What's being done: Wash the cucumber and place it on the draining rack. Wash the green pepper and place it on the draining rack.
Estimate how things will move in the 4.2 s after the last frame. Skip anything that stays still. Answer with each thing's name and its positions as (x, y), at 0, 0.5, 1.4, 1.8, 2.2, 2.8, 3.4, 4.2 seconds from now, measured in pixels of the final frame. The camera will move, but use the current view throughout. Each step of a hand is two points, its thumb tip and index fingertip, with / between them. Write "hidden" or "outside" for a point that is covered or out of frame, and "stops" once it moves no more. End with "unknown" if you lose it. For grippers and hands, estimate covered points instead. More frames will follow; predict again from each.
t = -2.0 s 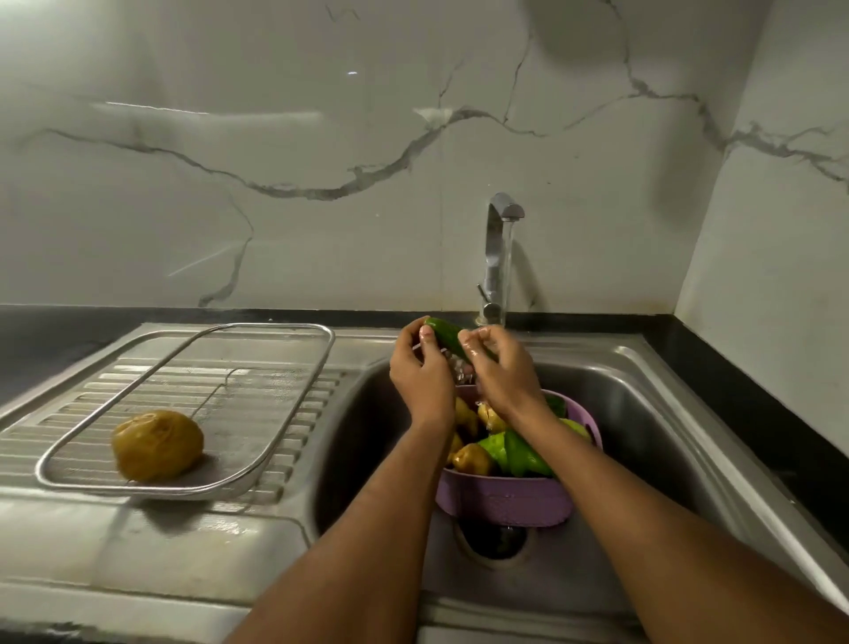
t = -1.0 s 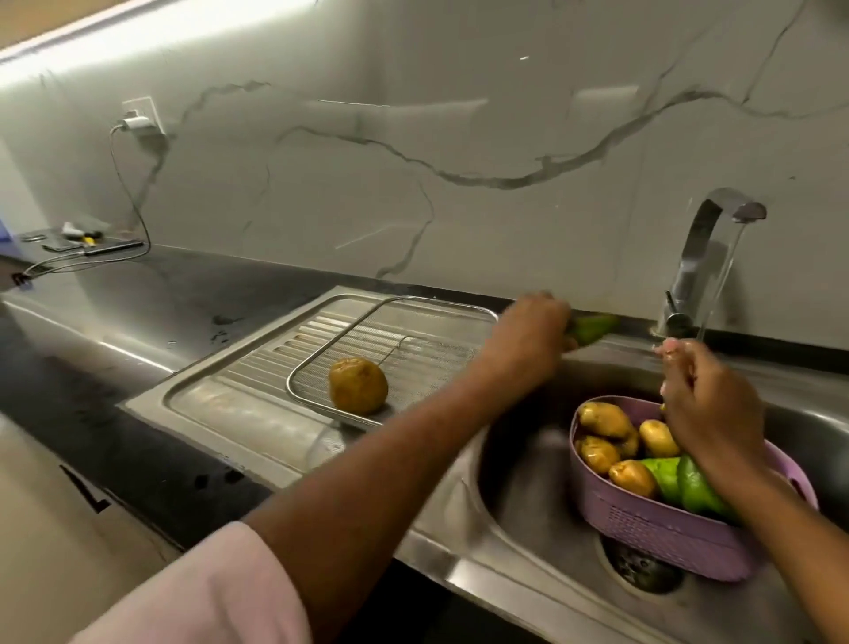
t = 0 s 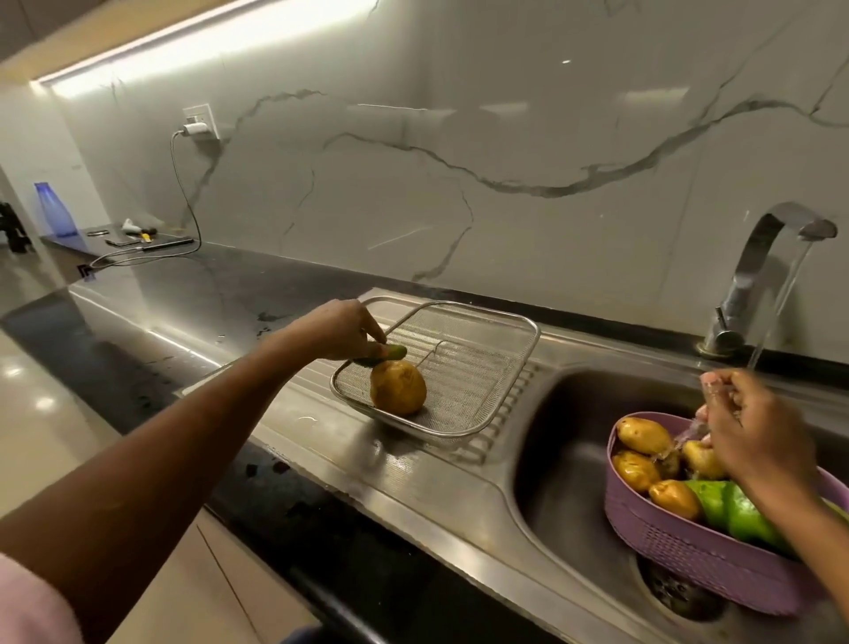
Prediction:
small green cucumber: (379, 353) (419, 373) stops
dark green bell pepper: (753, 515) (753, 515) (753, 515) (765, 512) (743, 420) (721, 428) (708, 426) (716, 423)
left hand: (388, 351)/(385, 342) (385, 347)/(413, 353) (735, 451)/(734, 463) (795, 547)/(760, 473) (782, 440)/(732, 386) (741, 415)/(729, 391) (732, 394)/(708, 385) (731, 409)/(720, 383)
right hand: (717, 376)/(711, 384) (709, 381)/(705, 392) (831, 417)/(808, 440) (792, 427)/(779, 456) (790, 389)/(761, 399) (753, 391)/(742, 400) (736, 400)/(731, 392) (756, 396)/(749, 387)

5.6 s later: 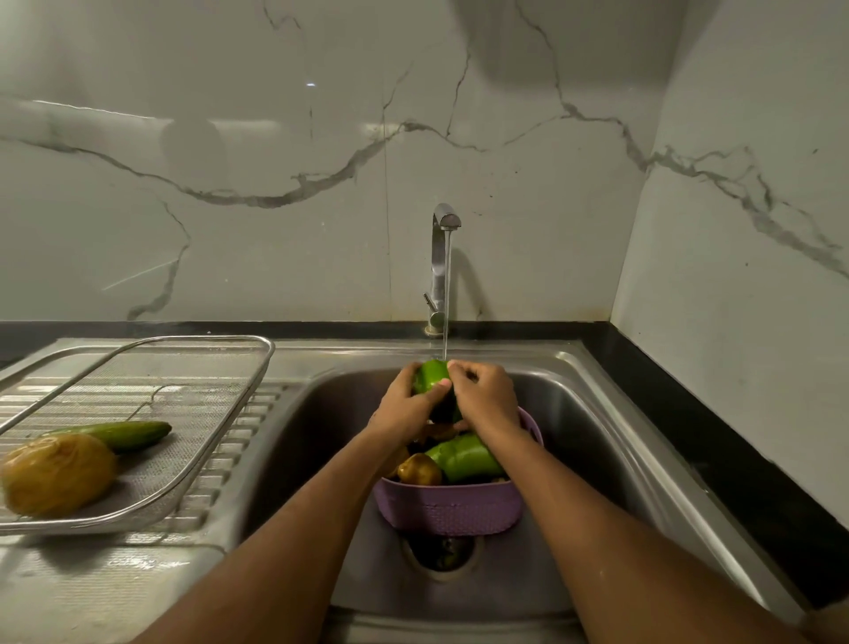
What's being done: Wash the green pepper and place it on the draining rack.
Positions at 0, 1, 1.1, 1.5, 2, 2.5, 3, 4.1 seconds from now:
dark green bell pepper: (436, 390) (445, 392) (454, 399) (441, 395) (438, 383) stops
left hand: (447, 381)/(435, 367) (448, 415)/(442, 355) (459, 421)/(447, 359) (440, 382)/(423, 359) (430, 366)/(435, 365) (442, 371)/(430, 355) (446, 371)/(437, 348) (461, 401)/(431, 351)
right hand: (454, 360)/(451, 369) (465, 352)/(455, 375) (472, 352)/(463, 376) (445, 369)/(447, 365) (446, 350)/(435, 363) (453, 354)/(450, 371) (449, 360)/(448, 370) (451, 353)/(451, 353)

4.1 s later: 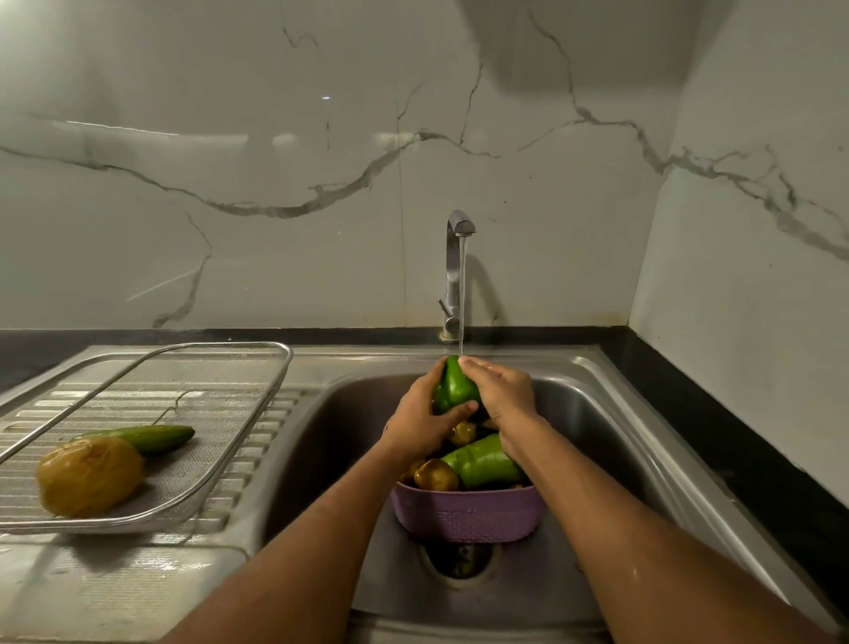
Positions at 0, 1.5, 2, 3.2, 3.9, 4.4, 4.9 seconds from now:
left hand: (476, 406)/(445, 356) (465, 392)/(446, 362) (452, 380)/(442, 366) (454, 382)/(453, 385) (461, 389)/(460, 387) (469, 397)/(454, 356) (480, 417)/(459, 361)
right hand: (465, 358)/(466, 358) (464, 360)/(464, 376) (461, 366)/(451, 380) (447, 352)/(452, 369) (451, 366)/(460, 365) (467, 350)/(465, 369) (453, 357)/(456, 361)

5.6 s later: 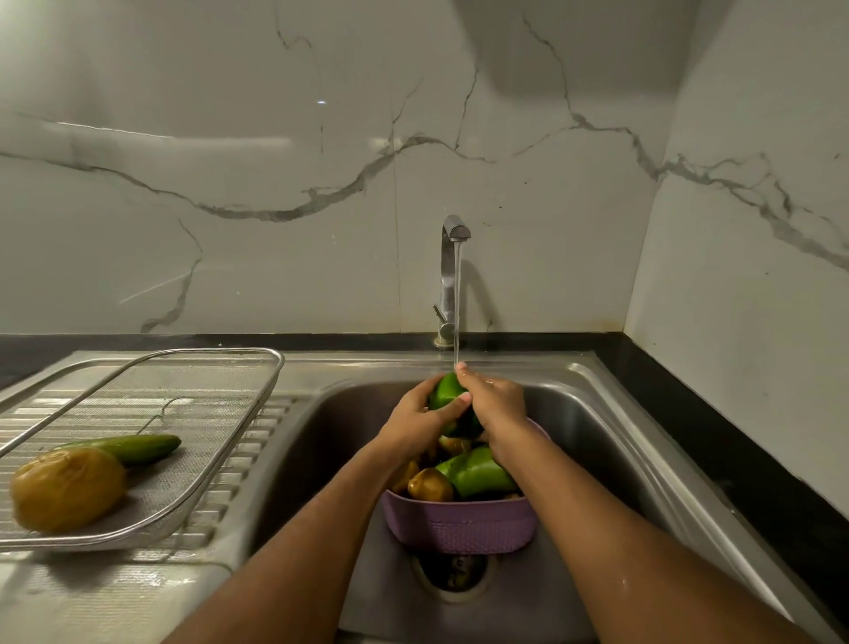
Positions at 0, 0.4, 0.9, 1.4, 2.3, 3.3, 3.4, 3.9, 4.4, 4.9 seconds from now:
dark green bell pepper: (455, 405) (458, 406) (457, 401) (450, 400) (445, 392) (443, 392) (445, 396) (445, 394) (447, 387) (448, 393)
left hand: (465, 394)/(456, 375) (462, 394)/(451, 369) (461, 390)/(446, 363) (448, 381)/(438, 365) (436, 384)/(430, 357) (444, 382)/(425, 355) (444, 383)/(426, 359) (446, 384)/(430, 354) (448, 379)/(431, 348) (449, 379)/(431, 357)

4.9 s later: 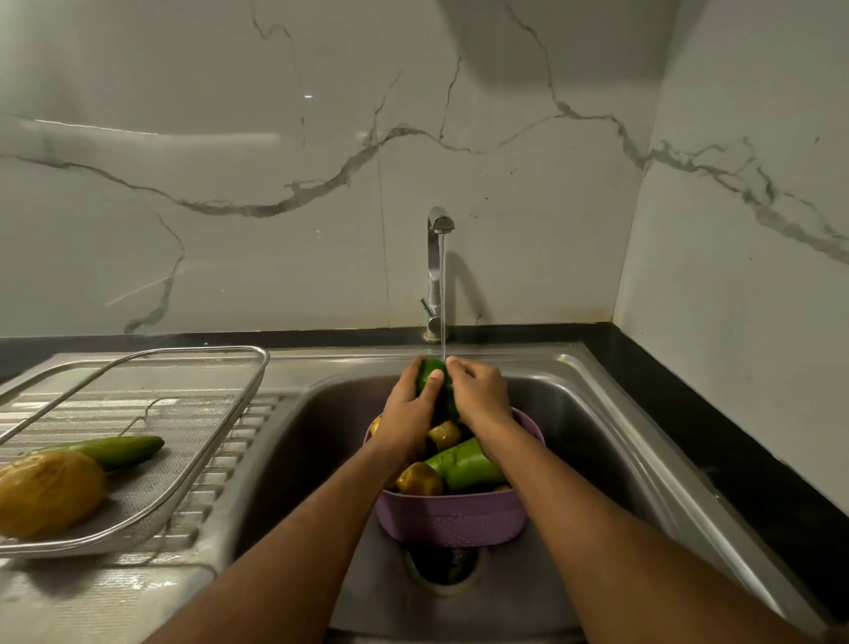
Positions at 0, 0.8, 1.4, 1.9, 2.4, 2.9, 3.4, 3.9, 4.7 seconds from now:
dark green bell pepper: (436, 388) (431, 379) (435, 374) (427, 381) (427, 400) (425, 390) (418, 385) (418, 383) (436, 401)
left hand: (436, 373)/(419, 351) (428, 367)/(410, 346) (437, 379)/(422, 339) (430, 374)/(411, 348) (428, 377)/(422, 368) (422, 363)/(419, 361) (414, 368)/(392, 357) (417, 370)/(394, 359) (431, 364)/(444, 388)
right hand: (453, 357)/(445, 361) (452, 349)/(439, 357) (454, 354)/(436, 364) (452, 358)/(434, 368) (447, 368)/(441, 381) (440, 354)/(434, 376) (431, 358)/(437, 388) (431, 353)/(442, 386) (428, 394)/(448, 388)

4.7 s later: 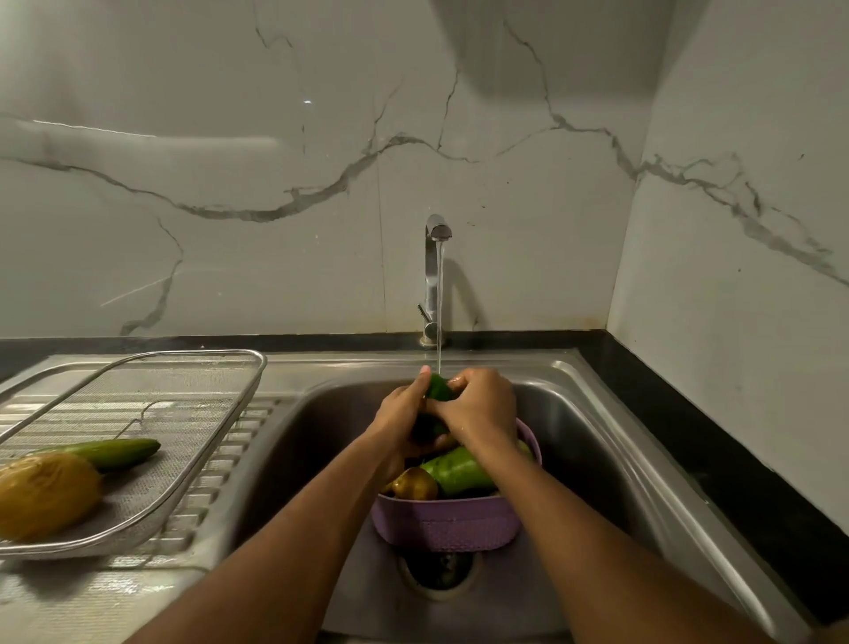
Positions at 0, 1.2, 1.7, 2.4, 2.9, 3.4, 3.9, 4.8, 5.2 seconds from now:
dark green bell pepper: (432, 405) (434, 391) (429, 390) (434, 390) (429, 391) (423, 387) (426, 385) (423, 386) (435, 384)
left hand: (428, 369)/(441, 393) (425, 370)/(441, 371) (425, 367)/(427, 361) (423, 372)/(431, 369) (411, 368)/(433, 381) (404, 363)/(432, 379) (418, 363)/(441, 370) (416, 363)/(418, 370) (432, 364)/(433, 358)
right hand: (425, 399)/(445, 393) (421, 401)/(434, 377) (422, 399)/(430, 371) (414, 406)/(436, 355) (421, 398)/(432, 348) (416, 407)/(424, 348) (444, 356)/(436, 352) (430, 365)/(430, 355) (451, 355)/(433, 365)

